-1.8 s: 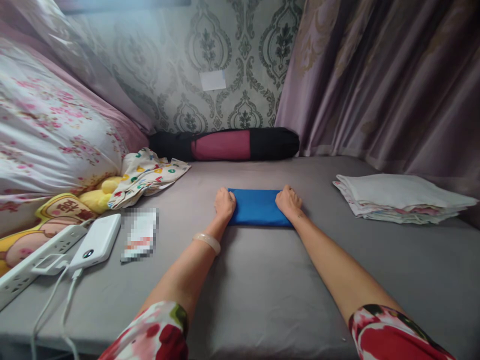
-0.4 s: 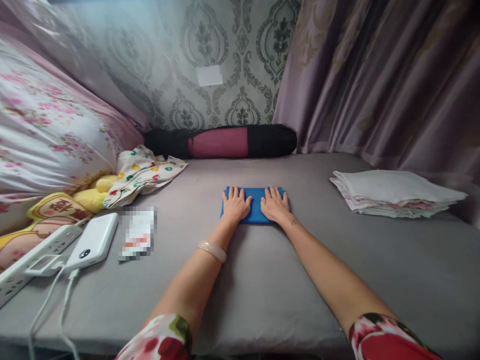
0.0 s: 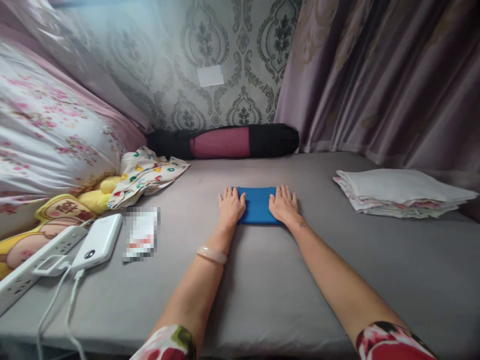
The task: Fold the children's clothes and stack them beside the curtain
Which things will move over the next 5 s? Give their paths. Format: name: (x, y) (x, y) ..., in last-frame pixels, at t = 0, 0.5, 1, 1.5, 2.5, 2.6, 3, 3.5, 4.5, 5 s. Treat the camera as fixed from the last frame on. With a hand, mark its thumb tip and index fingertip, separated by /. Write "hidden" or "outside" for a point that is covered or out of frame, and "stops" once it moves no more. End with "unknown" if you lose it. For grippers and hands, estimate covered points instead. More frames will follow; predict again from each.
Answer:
left hand: (243, 195)/(236, 189) (239, 194)/(232, 189) (211, 189)/(216, 188) (197, 191)/(199, 188) (199, 190)/(200, 187) (199, 190)/(200, 187) (199, 189)/(201, 186) (243, 201)/(246, 193) (252, 205)/(247, 196) (260, 216)/(248, 196)
right hand: (271, 196)/(277, 188) (272, 196)/(278, 188) (249, 208)/(253, 198) (233, 199)/(239, 190) (222, 199)/(227, 189) (218, 203)/(223, 191) (217, 207)/(221, 196) (246, 200)/(246, 190) (263, 199)/(265, 190) (270, 197)/(276, 188)

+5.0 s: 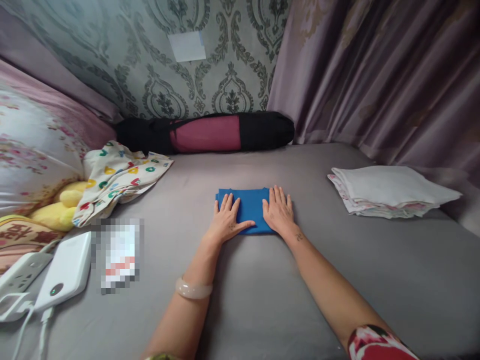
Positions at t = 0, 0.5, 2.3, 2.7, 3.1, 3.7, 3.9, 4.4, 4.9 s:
blue child's garment: (252, 211) (253, 210) (255, 172) (257, 190) (253, 199) stops
left hand: (254, 223)/(241, 199) (234, 194)/(236, 193) (225, 161)/(230, 155) (223, 194)/(232, 191) (225, 215)/(241, 210) (245, 212)/(243, 214) (246, 194)/(246, 185) (253, 196)/(251, 185) (252, 194)/(251, 187)
right hand: (265, 201)/(271, 189) (267, 191)/(270, 193) (286, 162)/(278, 159) (287, 192)/(278, 191) (285, 214)/(266, 207) (280, 212)/(266, 217) (260, 197)/(254, 184) (255, 199)/(251, 185) (255, 196)/(252, 186)

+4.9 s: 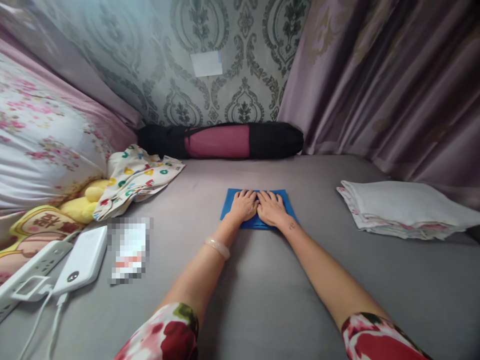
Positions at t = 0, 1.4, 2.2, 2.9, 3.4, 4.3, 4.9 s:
left hand: (258, 201)/(257, 194) (249, 198)/(239, 189) (241, 197)/(231, 189) (243, 199)/(233, 190) (258, 208)/(250, 195) (207, 183)/(216, 187) (205, 184)/(214, 187)
right hand: (260, 204)/(258, 193) (266, 201)/(267, 190) (276, 199)/(281, 190) (274, 201)/(280, 192) (264, 205)/(271, 194) (245, 204)/(252, 194) (237, 200)/(244, 190)

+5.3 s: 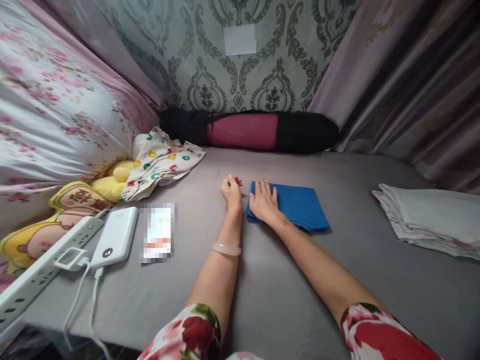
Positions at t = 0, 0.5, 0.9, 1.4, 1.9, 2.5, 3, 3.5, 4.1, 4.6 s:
left hand: (229, 175)/(238, 179) (229, 176)/(238, 178) (228, 175)/(236, 178) (236, 174)/(243, 180) (243, 175)/(249, 181) (262, 187)/(263, 185) (262, 189)/(265, 186) (250, 194)/(242, 199) (259, 197)/(253, 200) (270, 198)/(255, 194)

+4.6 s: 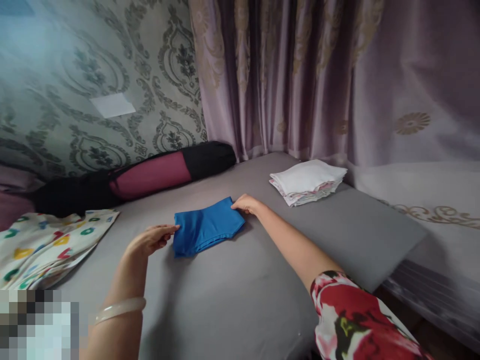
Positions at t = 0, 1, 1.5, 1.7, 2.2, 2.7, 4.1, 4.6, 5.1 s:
blue child's garment: (208, 227) (299, 163) (317, 162) (316, 163) (314, 167) (271, 179) stops
left hand: (185, 227)/(174, 230) (274, 167)/(270, 168) (291, 171)/(288, 173) (292, 173)/(288, 175) (290, 177)/(287, 179) (225, 213)/(221, 208) (202, 219)/(198, 219) (151, 225)/(156, 223) outside

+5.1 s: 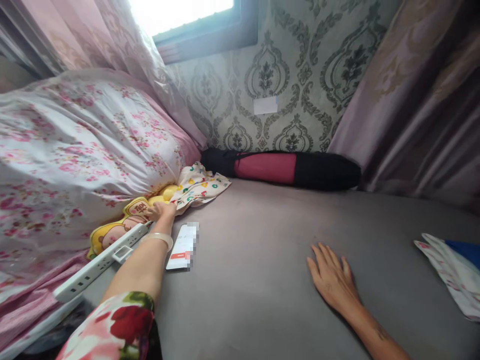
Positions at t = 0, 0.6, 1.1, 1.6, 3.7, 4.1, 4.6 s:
white child's shirt with colorful print: (198, 187) (203, 184) (262, 185) (304, 213) (328, 262) (317, 259) (325, 258)
left hand: (175, 203)/(161, 204) (187, 180)/(186, 180) (260, 165)/(256, 168) (332, 219)/(329, 224) (286, 233)/(283, 236) (285, 234)/(282, 237) (287, 224)/(285, 225)
right hand: (311, 259)/(312, 246) (310, 259)/(312, 246) (310, 259)/(311, 246) (317, 247)/(317, 234) (378, 234)/(375, 242) (327, 241)/(324, 245) (342, 235)/(341, 241)

